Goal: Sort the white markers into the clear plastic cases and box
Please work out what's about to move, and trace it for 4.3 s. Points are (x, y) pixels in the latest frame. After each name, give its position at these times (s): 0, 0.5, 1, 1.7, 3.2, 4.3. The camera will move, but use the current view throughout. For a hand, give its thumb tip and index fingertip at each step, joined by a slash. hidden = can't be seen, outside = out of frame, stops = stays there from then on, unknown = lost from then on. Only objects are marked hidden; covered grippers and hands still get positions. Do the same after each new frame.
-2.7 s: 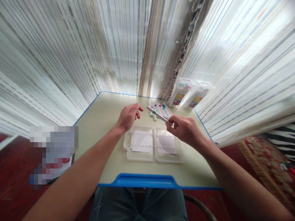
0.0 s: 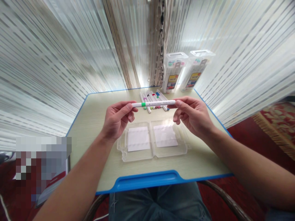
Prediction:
white marker with green band: (153, 104) (154, 106) (154, 106) (155, 111) (153, 109) (155, 116)
left hand: (134, 106)/(136, 103) (136, 106)/(134, 106) (135, 108)/(135, 105) (143, 112)/(144, 111) (135, 106)/(141, 106) (147, 118)/(145, 117)
right hand: (175, 102)/(174, 104) (174, 104)/(172, 106) (173, 104)/(172, 106) (167, 113)/(165, 109) (169, 109)/(167, 107) (163, 118)/(163, 115)

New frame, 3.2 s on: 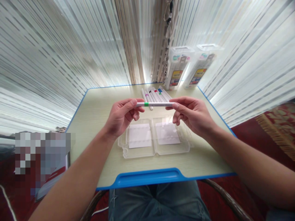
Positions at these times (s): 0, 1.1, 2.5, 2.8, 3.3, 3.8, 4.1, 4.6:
white marker with green band: (156, 104) (158, 112) (158, 115) (159, 120) (159, 122) (159, 124) (160, 126) (162, 128)
left hand: (138, 101)/(143, 102) (150, 114)/(147, 113) (151, 114)/(148, 114) (153, 116)/(150, 116) (154, 117)/(151, 117) (155, 118)/(152, 117) (157, 120)/(154, 120) (157, 122)/(156, 121)
right hand: (173, 105)/(170, 103) (167, 115)/(166, 111) (168, 116)/(163, 115) (163, 122)/(160, 122) (161, 125)/(160, 126) (160, 127)/(159, 128) (160, 128)/(159, 129) (159, 130)/(160, 131)

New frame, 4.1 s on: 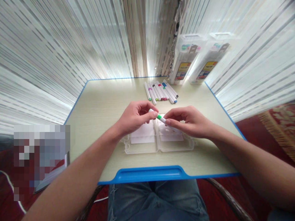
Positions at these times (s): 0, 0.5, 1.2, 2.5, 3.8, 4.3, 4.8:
white marker with green band: (165, 122) (166, 124) (166, 125) (167, 128) stops
left hand: (161, 115)/(158, 115) (161, 117)/(160, 117) (162, 117)/(161, 118) (162, 119)/(161, 120) stops

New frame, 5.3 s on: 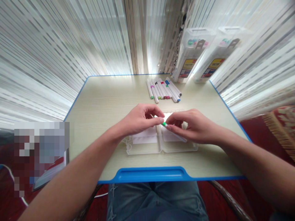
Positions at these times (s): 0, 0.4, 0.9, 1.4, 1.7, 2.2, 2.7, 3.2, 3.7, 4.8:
left hand: (167, 122)/(164, 121) (167, 122)/(164, 121) (167, 121)/(164, 120) (166, 121)/(164, 120) (166, 121)/(164, 120) (167, 119)/(164, 120) (164, 110)/(164, 119) (165, 112)/(163, 120) (166, 115)/(164, 121) (166, 115)/(163, 121)

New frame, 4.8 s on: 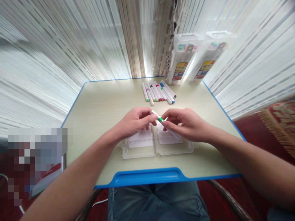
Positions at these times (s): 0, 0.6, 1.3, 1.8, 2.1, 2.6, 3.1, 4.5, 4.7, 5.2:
white marker with green band: (165, 125) (164, 125) (164, 126) (166, 122) (169, 117) (167, 118) (161, 108) (160, 97) (159, 98) (160, 101)
left hand: (160, 118)/(158, 123) (160, 118)/(159, 122) (160, 117)/(158, 122) (158, 116)/(157, 119) (145, 102)/(147, 105) (156, 110)/(157, 106) (149, 102)/(146, 108) (139, 96)/(145, 92) (139, 94)/(146, 95) (145, 101)/(148, 99)
right hand: (162, 125)/(162, 126) (160, 125)/(161, 126) (161, 127)/(161, 126) (162, 123)/(162, 123) (166, 115)/(164, 117) (165, 115)/(163, 123) (168, 111)/(164, 109) (184, 93)/(181, 96) (184, 94)/(181, 96) (179, 97)/(174, 100)

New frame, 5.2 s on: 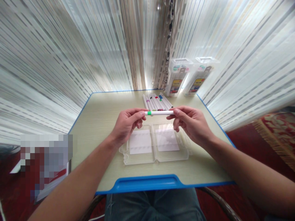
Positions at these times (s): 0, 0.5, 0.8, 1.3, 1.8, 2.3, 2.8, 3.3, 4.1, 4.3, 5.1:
white marker with green band: (158, 113) (158, 114) (158, 114) (159, 115) (158, 114) (158, 115) (158, 121) (159, 125) (156, 116) (154, 120) (142, 120)
left hand: (146, 113)/(149, 111) (145, 108)/(149, 112) (146, 111)/(149, 112) (147, 110)/(149, 113) (145, 113)/(148, 113) (150, 116)/(149, 112) (151, 124)/(154, 116) (149, 125)/(155, 123) (143, 111)/(145, 113) (142, 112)/(144, 113) (141, 113)/(142, 113)
right hand: (174, 110)/(170, 112) (174, 110)/(168, 111) (174, 109)/(167, 112) (171, 113)/(167, 113) (171, 112)/(168, 113) (167, 120)/(167, 116) (163, 127)/(161, 125) (163, 128)/(162, 125) (168, 125)/(165, 116) (170, 129)/(165, 120) (173, 125)/(169, 124)

